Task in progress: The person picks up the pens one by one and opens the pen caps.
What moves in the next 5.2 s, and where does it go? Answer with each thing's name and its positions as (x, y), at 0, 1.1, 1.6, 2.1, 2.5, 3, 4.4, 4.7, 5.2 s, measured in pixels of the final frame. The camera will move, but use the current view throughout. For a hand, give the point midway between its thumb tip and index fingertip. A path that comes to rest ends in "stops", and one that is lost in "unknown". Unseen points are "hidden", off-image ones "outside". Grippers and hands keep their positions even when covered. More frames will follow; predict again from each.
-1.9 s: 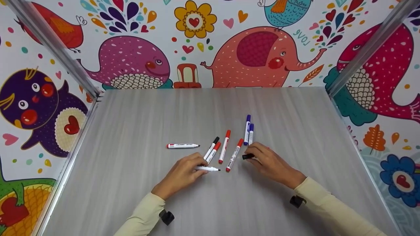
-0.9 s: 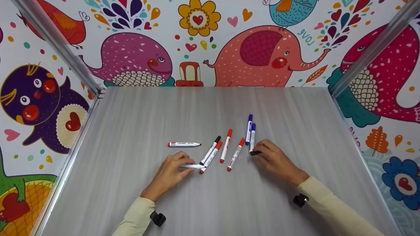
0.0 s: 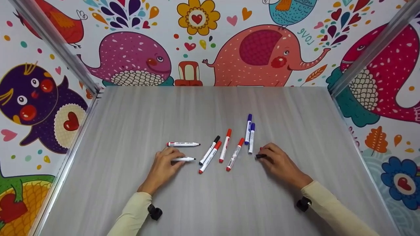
white marker with black tip: (182, 159) (183, 154) (184, 151) (185, 148) (185, 151) (179, 152) stops
left hand: (184, 163) (186, 158) (186, 155) (185, 153) (185, 154) (189, 158) (199, 168) stops
right hand: (259, 161) (265, 159) (264, 158) (264, 157) (262, 157) (255, 156) (228, 150) (225, 148) (220, 146)

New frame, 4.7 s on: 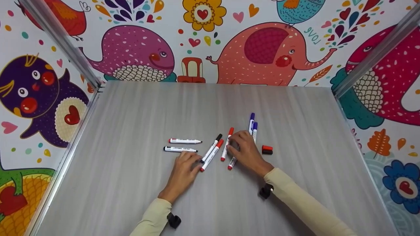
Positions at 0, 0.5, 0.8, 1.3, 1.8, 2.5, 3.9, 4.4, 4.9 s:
white marker with black tip: (211, 149) (211, 149) (211, 149) (210, 149) (210, 150) (219, 158) (223, 172) (223, 169) (221, 166)
black marker cap: (219, 137) (219, 137) (219, 137) (219, 137) (220, 137) (228, 141) (227, 150) (230, 150) (233, 153)
left hand: (202, 165) (203, 164) (203, 164) (203, 163) (203, 163) (213, 170) (224, 178) (225, 173) (224, 171)
right hand: (227, 147) (221, 144) (219, 142) (219, 140) (220, 140) (226, 144) (225, 153) stops

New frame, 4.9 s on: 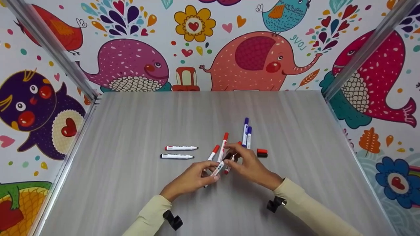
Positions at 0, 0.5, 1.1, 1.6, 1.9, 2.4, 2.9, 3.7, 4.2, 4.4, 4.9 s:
white marker with black tip: (217, 170) (219, 168) (217, 167) (219, 165) (220, 165) (222, 166) (223, 166) (225, 165) (224, 167) stops
black marker cap: (228, 157) (233, 157) (233, 161) (232, 164) (231, 165) (232, 165) (232, 165) hidden hidden hidden hidden
right hand: (222, 158) (227, 160) (228, 165) (227, 166) (226, 170) stops

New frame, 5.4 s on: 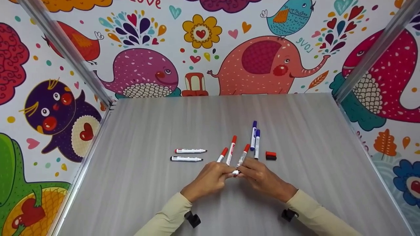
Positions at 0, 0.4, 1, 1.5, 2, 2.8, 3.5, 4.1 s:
white marker with black tip: (235, 172) (236, 172) (235, 177) (215, 174) (196, 165) (188, 166) (191, 165) (193, 163)
left hand: (235, 178) (236, 179) (239, 182) (220, 180) (199, 172) (190, 172) (191, 171) (192, 169)
right hand: (235, 177) (237, 178) (240, 183) (261, 172) (271, 166) stops

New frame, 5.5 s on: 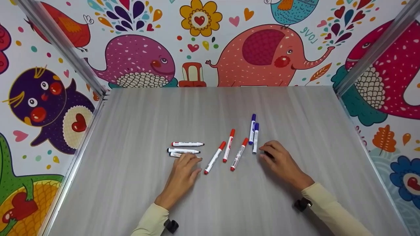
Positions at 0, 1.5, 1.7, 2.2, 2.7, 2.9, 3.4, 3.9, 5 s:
white marker with red cap: (215, 158) (215, 158) (215, 158) (215, 158) (215, 157) (215, 157) (218, 159) (222, 159) (226, 163)
left hand: (201, 168) (210, 174) (210, 174) (209, 174) (209, 173) (209, 173) (215, 175) (219, 174) (226, 173)
right hand: (260, 157) (233, 152) (229, 151) (223, 148) (223, 148) (222, 148) (223, 148) (226, 147) (228, 147)

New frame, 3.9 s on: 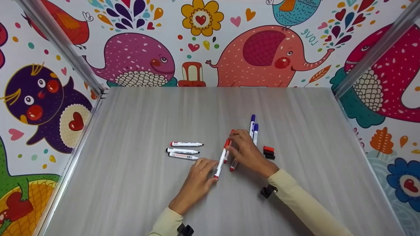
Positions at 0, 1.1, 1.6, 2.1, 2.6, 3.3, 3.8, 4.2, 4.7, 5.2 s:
white marker with red cap: (222, 159) (226, 164) (226, 163) (225, 162) (223, 162) (226, 160) (228, 162) (228, 165) stops
left hand: (219, 175) (226, 174) (226, 173) (225, 172) (222, 167) (224, 165) (226, 165) (228, 167) stops
right hand: (226, 147) (227, 147) (228, 148) (229, 148) (231, 153) (235, 159) (236, 164) (233, 168) stops

